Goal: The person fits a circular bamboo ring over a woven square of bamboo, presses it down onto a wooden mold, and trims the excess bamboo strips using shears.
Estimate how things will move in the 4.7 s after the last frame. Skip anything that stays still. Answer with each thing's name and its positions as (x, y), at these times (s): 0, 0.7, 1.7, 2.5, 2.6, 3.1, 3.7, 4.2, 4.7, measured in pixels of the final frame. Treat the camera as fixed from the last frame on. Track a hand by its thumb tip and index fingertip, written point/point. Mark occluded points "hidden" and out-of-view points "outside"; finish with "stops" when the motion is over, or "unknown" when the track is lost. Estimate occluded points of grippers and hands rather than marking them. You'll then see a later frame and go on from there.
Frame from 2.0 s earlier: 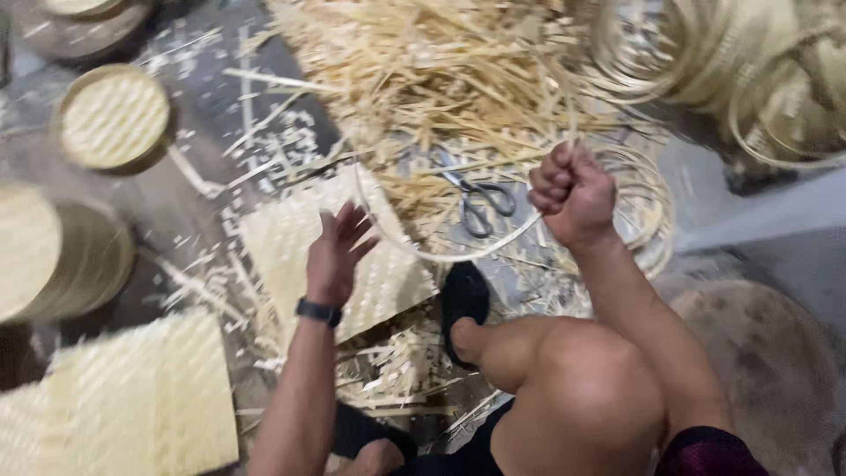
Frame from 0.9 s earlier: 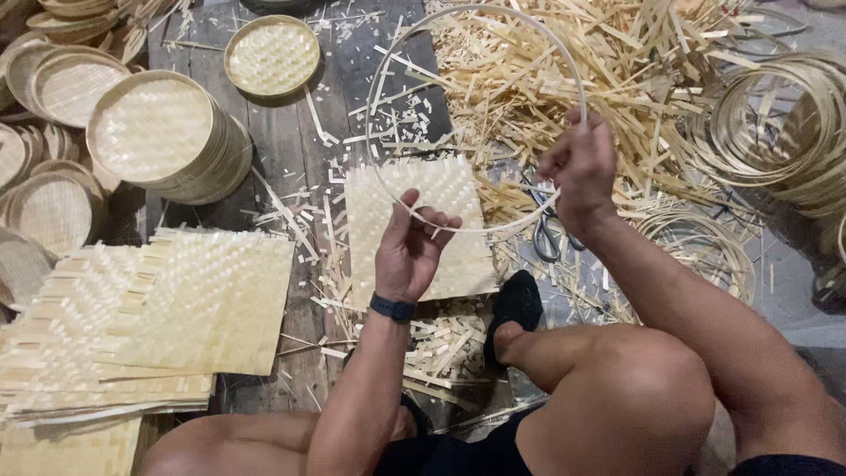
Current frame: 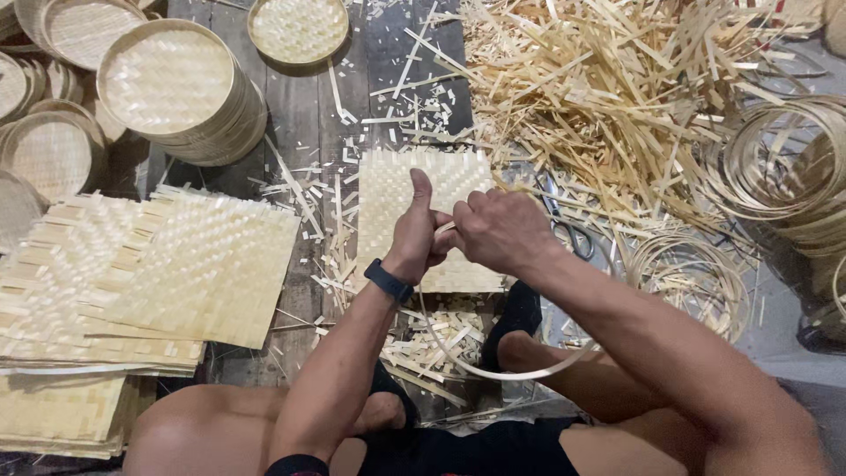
thin bamboo ring: (518, 299) (455, 209) (420, 157) (418, 236) (419, 242) stops
left hand: (409, 172)/(450, 229) (361, 162)/(366, 187) (325, 168)/(342, 191) (358, 238)/(350, 232) (361, 245)/(354, 238) (362, 251)/(357, 247) (364, 248)/(358, 247) (362, 251)/(357, 251) (368, 235)/(356, 222)
right hand: (439, 235)/(480, 227) (546, 148)/(521, 174) (524, 182)/(508, 220) (474, 224)/(479, 215) (474, 228)/(477, 219) (473, 229)/(477, 225) (476, 230)/(479, 226) (472, 234)/(477, 231) (433, 254)/(447, 213)

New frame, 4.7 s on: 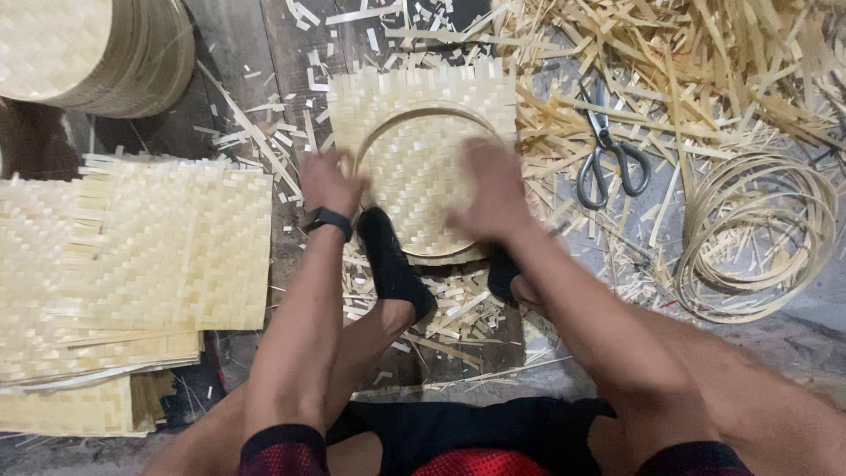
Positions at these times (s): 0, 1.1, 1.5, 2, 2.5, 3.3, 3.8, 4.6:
woven bamboo square: (423, 161) (430, 176) (433, 188) (431, 191) (431, 188) (420, 173) (420, 173) (443, 166)
left hand: (367, 175)/(349, 155) (424, 106)/(422, 107) (424, 105)/(412, 126) (423, 109)/(409, 125) (363, 133)/(360, 141) (306, 151)/(313, 156) (333, 181)/(327, 188) (321, 161)/(350, 158)
right hand: (452, 210)/(474, 149) (438, 152)/(445, 125) (446, 111)/(448, 115) (469, 116)/(469, 143) (369, 110)/(399, 111) (633, 133)/(652, 122) (555, 222)/(557, 209) (549, 153)/(525, 155)

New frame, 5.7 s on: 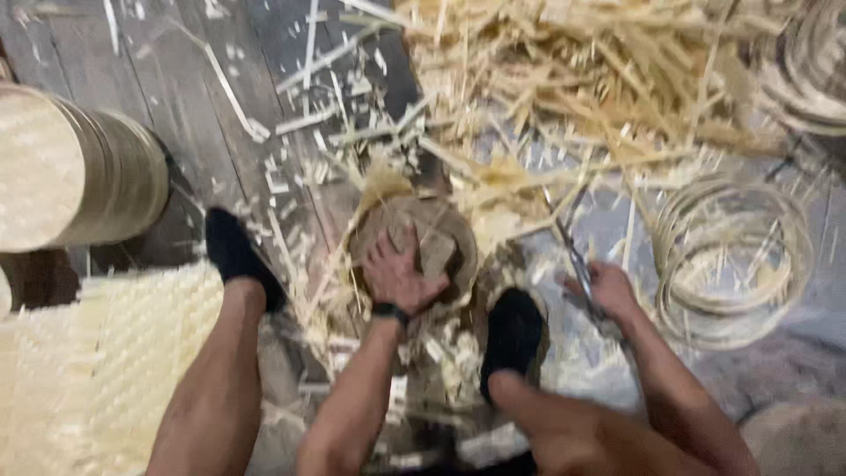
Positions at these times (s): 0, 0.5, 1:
metal shears: (578, 264) (475, 255) (526, 243)
left hand: (446, 283)/(409, 218) (443, 293)/(428, 220) (463, 254)/(395, 222)
right hand: (560, 282)/(582, 287) (459, 270)/(473, 293) (521, 255)/(543, 236)

